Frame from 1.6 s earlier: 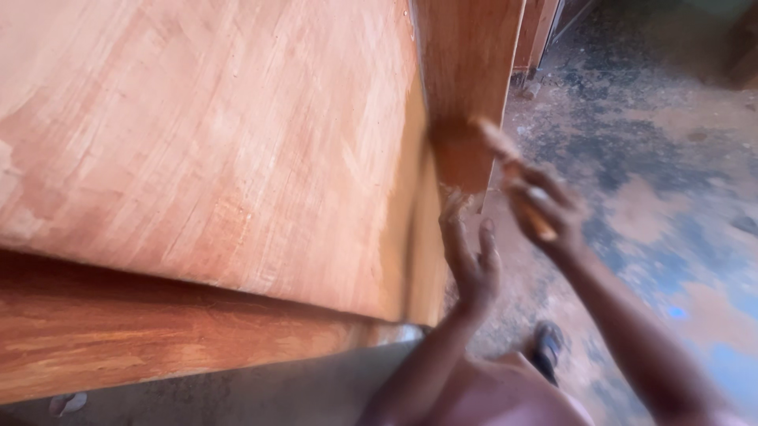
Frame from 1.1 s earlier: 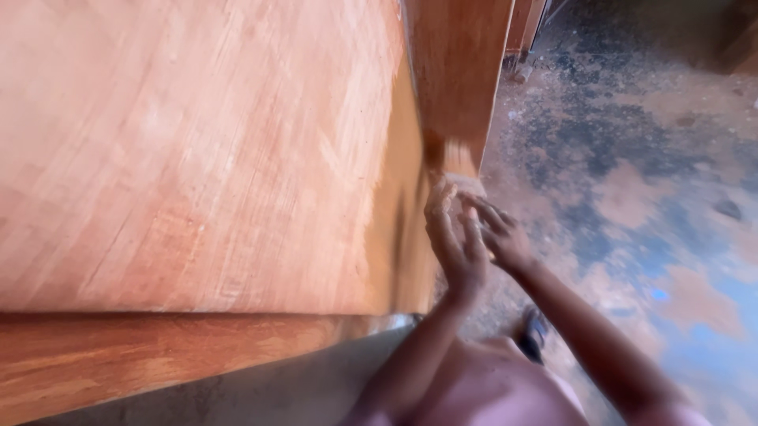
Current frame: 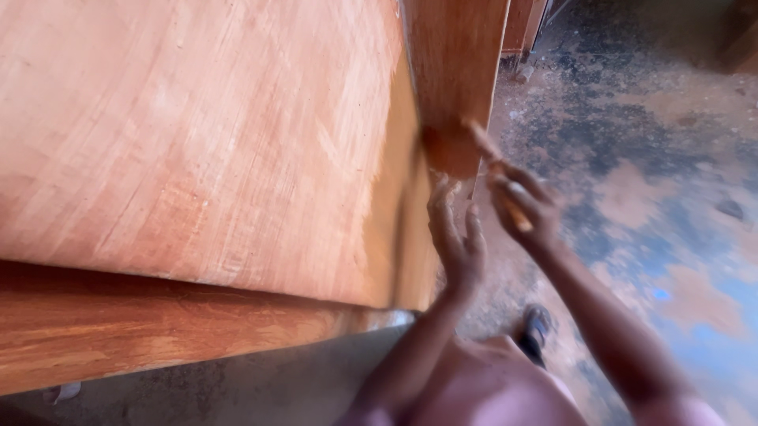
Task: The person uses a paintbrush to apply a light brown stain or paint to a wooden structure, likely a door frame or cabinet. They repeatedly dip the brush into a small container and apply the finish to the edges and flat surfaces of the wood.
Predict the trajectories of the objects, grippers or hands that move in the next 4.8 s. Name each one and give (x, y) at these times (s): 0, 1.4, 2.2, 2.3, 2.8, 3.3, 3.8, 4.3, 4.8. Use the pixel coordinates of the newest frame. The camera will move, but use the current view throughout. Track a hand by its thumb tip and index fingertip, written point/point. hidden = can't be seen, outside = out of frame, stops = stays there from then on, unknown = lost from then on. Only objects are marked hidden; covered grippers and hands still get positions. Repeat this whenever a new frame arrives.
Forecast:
wooden-handled paintbrush: (493, 161) (457, 180) (520, 166) (522, 176) (547, 168) (686, 165) (699, 128) (609, 20) (506, 23)
left hand: (466, 207)/(449, 183) (460, 204)/(443, 183) (478, 206)/(462, 184) (481, 207)/(464, 185) (518, 204)/(498, 186) (568, 206)/(556, 198) (593, 155)/(588, 157) (538, 104)/(549, 107) (516, 99)/(516, 98)
right hand: (490, 186)/(490, 181) (462, 204)/(455, 191) (511, 192)/(516, 188) (511, 199)/(514, 194) (551, 190)/(551, 185) (716, 177)/(720, 177) (737, 128)/(742, 127) (640, 10)/(639, 11) (499, 26)/(497, 25)

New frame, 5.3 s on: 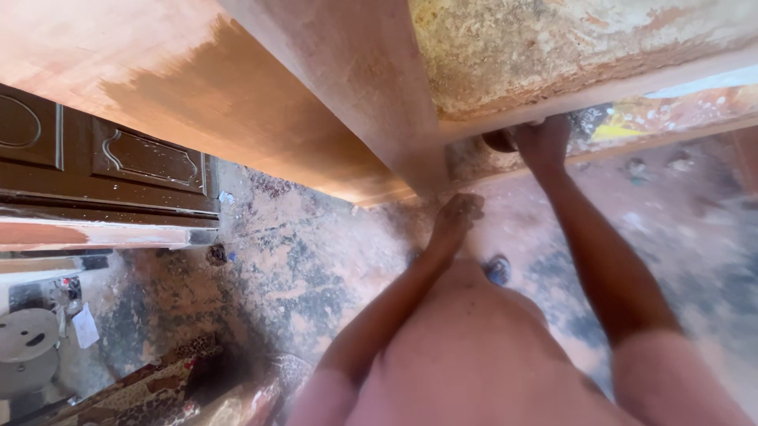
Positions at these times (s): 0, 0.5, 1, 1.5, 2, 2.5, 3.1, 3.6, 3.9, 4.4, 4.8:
wooden-handled paintbrush: (527, 124) (522, 136) (570, 139) (511, 190) (548, 199) (544, 188) (586, 249) (546, 312) (508, 310) (459, 289) (404, 305)
left hand: (469, 204)/(478, 204) (475, 207)/(481, 205) (470, 205)/(478, 208) (460, 217)/(469, 218) (440, 237)/(450, 238) (405, 257)/(413, 253) (352, 267)/(349, 251) (297, 246)/(302, 233) (279, 242)/(295, 236) (256, 221)/(299, 218) (281, 230)/(302, 222)
right hand: (517, 120)/(523, 118) (507, 131)/(516, 127) (570, 131)/(574, 124) (509, 210)/(510, 204) (566, 212)/(570, 206) (565, 214)/(562, 201) (605, 274)/(593, 261) (542, 363)/(539, 369) (506, 359)/(504, 360) (470, 335)/(460, 337) (401, 359)/(399, 352)

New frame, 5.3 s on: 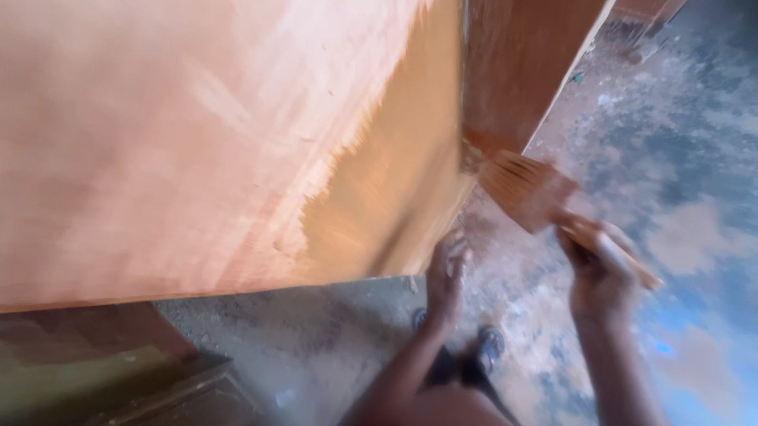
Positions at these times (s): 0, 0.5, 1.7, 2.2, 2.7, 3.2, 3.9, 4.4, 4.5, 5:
wooden-handled paintbrush: (554, 211) (512, 196) (517, 178) (500, 189) (567, 197) (497, 194) (471, 194) (544, 199) (531, 191) (566, 199)
left hand: (467, 250)/(459, 230) (479, 263)/(466, 231) (478, 278)/(469, 243) (475, 274)/(467, 244) (489, 272)/(477, 239) (486, 278)/(477, 247) (484, 278)/(473, 253) (490, 281)/(482, 254) (493, 282)/(485, 257) (502, 292)/(493, 264)
right hand: (597, 240)/(584, 231) (506, 240)/(503, 235) (497, 221)/(494, 216) (495, 222)/(483, 221) (529, 233)/(528, 231) (494, 225)/(488, 222) (479, 219)/(464, 216) (518, 236)/(515, 231) (513, 229)/(506, 223) (542, 231)/(544, 232)

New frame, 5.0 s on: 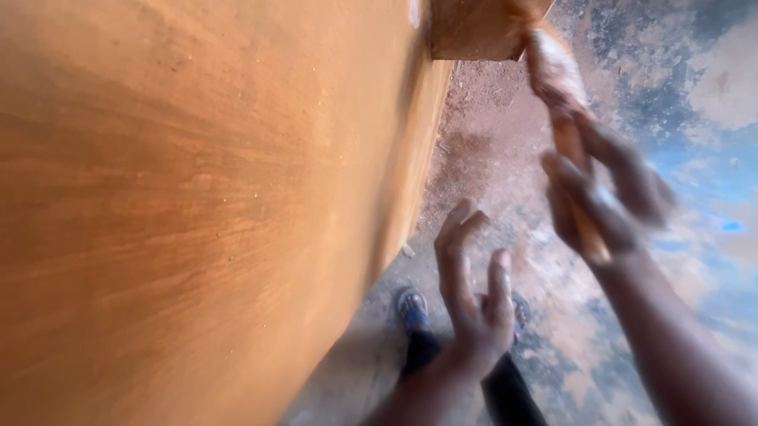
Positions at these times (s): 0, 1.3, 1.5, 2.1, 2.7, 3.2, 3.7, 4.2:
wooden-handled paintbrush: (563, 104) (524, 165) (574, 204) outside outside outside outside outside
left hand: (500, 251)/(481, 218) (514, 294)/(496, 257) (504, 310)/(487, 282) (504, 249)/(497, 232) outside outside outside outside
right hand: (540, 157)/(542, 158) (517, 194)/(515, 192) (580, 226)/(587, 219) outside outside outside outside outside

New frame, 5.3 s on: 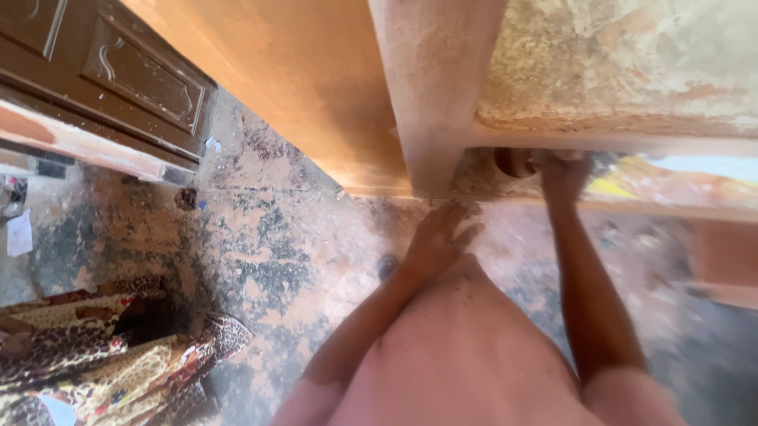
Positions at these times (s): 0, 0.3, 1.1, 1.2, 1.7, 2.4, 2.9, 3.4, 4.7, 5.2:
wooden-handled paintbrush: (554, 159) (588, 166) (587, 195) (595, 191) (608, 200) (597, 203) (479, 115) outside hidden outside
left hand: (478, 229)/(473, 212) (484, 230)/(480, 214) (488, 232)/(487, 218) (489, 233)/(487, 220) (485, 245)/(484, 229) (378, 227)/(377, 215) (253, 149)/(243, 128) outside outside outside
right hand: (543, 142)/(554, 138) (601, 159)/(606, 153) (600, 208)/(603, 199) (609, 204)/(619, 199) (627, 218)/(629, 220) (541, 199)/(544, 195) (394, 154)/(396, 137) outside unknown

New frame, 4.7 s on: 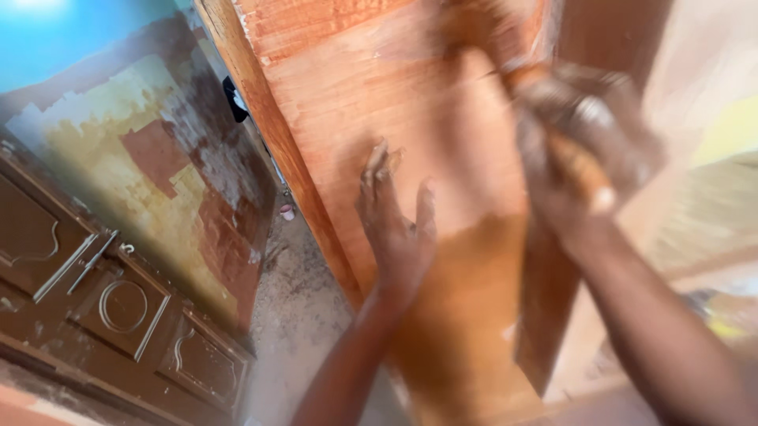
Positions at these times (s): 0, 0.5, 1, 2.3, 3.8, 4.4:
wooden-handled paintbrush: (521, 83) (521, 185) (578, 114) (534, 207) (542, 222) (532, 263)
left hand: (428, 182)/(389, 149) (450, 183)/(423, 157) (477, 201)/(454, 176) (431, 245)/(408, 228) (440, 256)/(420, 242) (447, 253)/(425, 238)
right hand: (520, 96)/(531, 97) (544, 216)/(539, 210) (569, 147)/(577, 148) (541, 251)/(548, 244) (550, 260)/(558, 243) (541, 311)/(542, 301)

